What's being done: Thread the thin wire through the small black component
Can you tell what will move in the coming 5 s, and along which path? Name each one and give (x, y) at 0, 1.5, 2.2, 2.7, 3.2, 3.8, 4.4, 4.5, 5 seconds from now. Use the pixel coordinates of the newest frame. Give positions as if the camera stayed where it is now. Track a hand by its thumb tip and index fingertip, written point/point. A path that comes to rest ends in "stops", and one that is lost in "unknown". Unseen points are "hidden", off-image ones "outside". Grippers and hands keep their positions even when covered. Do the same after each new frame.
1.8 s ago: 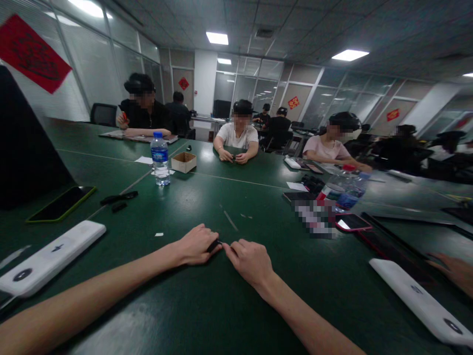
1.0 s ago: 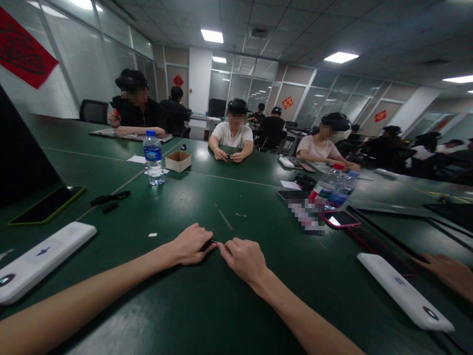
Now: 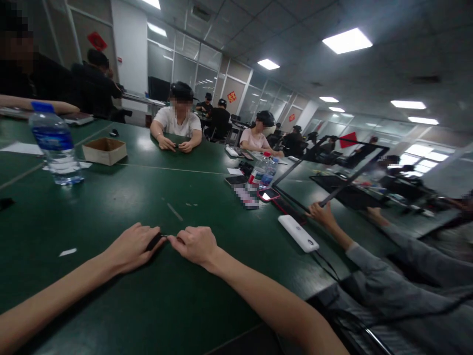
thin metal wire: (165, 237) (165, 234) (171, 236) (168, 235) (168, 235) (167, 236) (140, 279) (157, 252) (167, 234)
right hand: (170, 239)/(181, 239) (172, 236)/(180, 238) (177, 235)/(184, 238) (176, 235)/(183, 239) (175, 235)/(183, 239) (175, 236)/(181, 240) (147, 278)/(161, 272) (164, 250)/(174, 250) (174, 235)/(182, 239)

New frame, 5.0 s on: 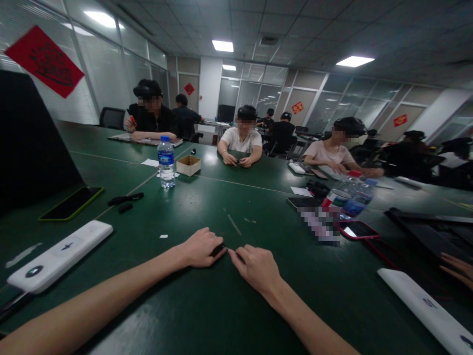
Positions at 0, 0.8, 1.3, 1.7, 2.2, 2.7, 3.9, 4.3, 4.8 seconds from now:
small black component: (218, 250) (217, 251) (218, 250) (217, 251) (219, 249) (218, 250) (229, 255) (233, 253) (234, 261)
thin metal wire: (226, 248) (226, 249) (226, 250) (225, 249) (227, 247) (226, 247) (227, 259) (232, 261) (233, 263)
left hand: (226, 251)/(218, 250) (226, 252)/(218, 251) (225, 250)/(217, 249) (226, 251)/(217, 250) (226, 252)/(218, 248) (227, 254)/(218, 249) (230, 264)/(232, 258) (229, 248)/(231, 243) (235, 239)/(237, 237)
right hand: (232, 252)/(239, 258) (233, 252)/(239, 259) (232, 252)/(240, 259) (232, 252)/(239, 258) (234, 250)/(239, 258) (234, 250)/(239, 258) (237, 262)/(230, 246) (240, 261)/(237, 252) (241, 266)/(236, 256)

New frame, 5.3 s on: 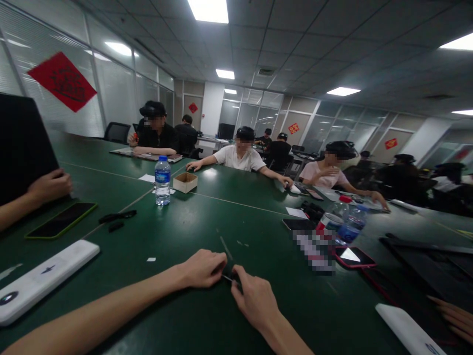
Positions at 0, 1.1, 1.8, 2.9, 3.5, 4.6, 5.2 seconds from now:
small black component: (232, 277) (225, 273) (218, 268) (218, 267) (218, 271) (218, 273) (219, 268)
thin metal wire: (228, 279) (225, 278) (230, 266) (228, 265) (225, 267) (225, 270) (222, 271)
left hand: (220, 272)/(222, 269) (221, 282)/(225, 269) (220, 274)/(225, 261) (226, 270)/(217, 266) (224, 271)/(217, 269) (224, 274)/(217, 269) (225, 270)/(218, 266)
right hand: (235, 283)/(232, 273) (231, 279)/(226, 265) (234, 270)/(235, 274) (232, 269)/(238, 277) (230, 269)/(236, 281) (229, 271)/(237, 284) (225, 274)/(233, 285)

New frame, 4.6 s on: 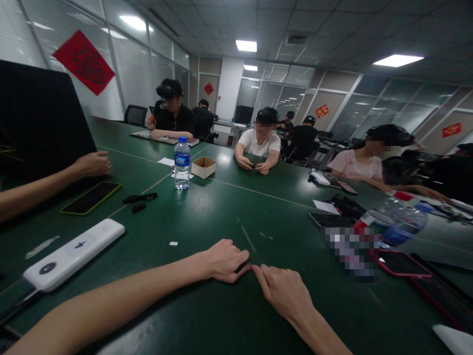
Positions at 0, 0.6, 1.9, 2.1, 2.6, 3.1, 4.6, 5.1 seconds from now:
right hand: (256, 267)/(263, 280) (253, 270)/(259, 281) (257, 264)/(264, 277) (253, 268)/(261, 279) (251, 274)/(258, 284) (257, 266)/(263, 278) (257, 265)/(263, 278) (250, 275)/(257, 266)

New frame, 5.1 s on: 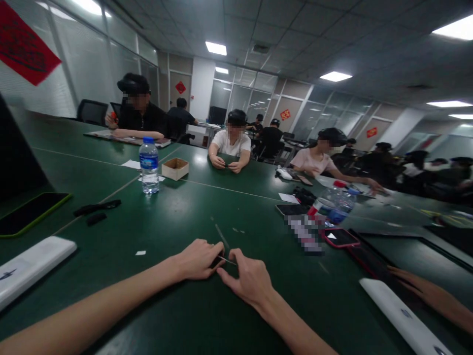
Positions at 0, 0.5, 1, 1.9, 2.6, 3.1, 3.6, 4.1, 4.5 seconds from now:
small black component: (217, 261) (218, 266) (234, 265) (220, 265) (214, 266) (211, 261) (212, 260) (215, 267) (216, 264)
thin metal wire: (225, 259) (226, 263) (227, 266) (221, 271) (217, 276) (222, 256) (220, 258) stops
left hand: (223, 262)/(222, 256) (222, 275)/(232, 248) (223, 259)/(241, 242) (214, 272)/(226, 264) (215, 271)/(225, 259) (223, 263)/(214, 260) stops
right hand: (223, 268)/(230, 258) (224, 275)/(225, 264) (231, 269)/(235, 265) (228, 273)/(227, 260) (223, 274)/(217, 258) (231, 257)/(236, 266) (227, 258)/(234, 267) (231, 261)/(237, 269) (222, 268)/(230, 275)

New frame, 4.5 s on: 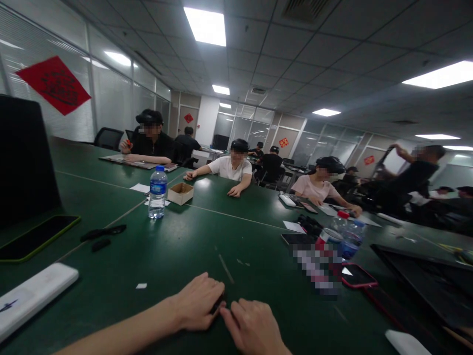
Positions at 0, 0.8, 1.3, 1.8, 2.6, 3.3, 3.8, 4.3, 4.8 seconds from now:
right hand: (224, 311)/(232, 320) (230, 302)/(238, 313) (229, 303)/(238, 314) (217, 318)/(226, 327) (229, 305)/(237, 319) stops

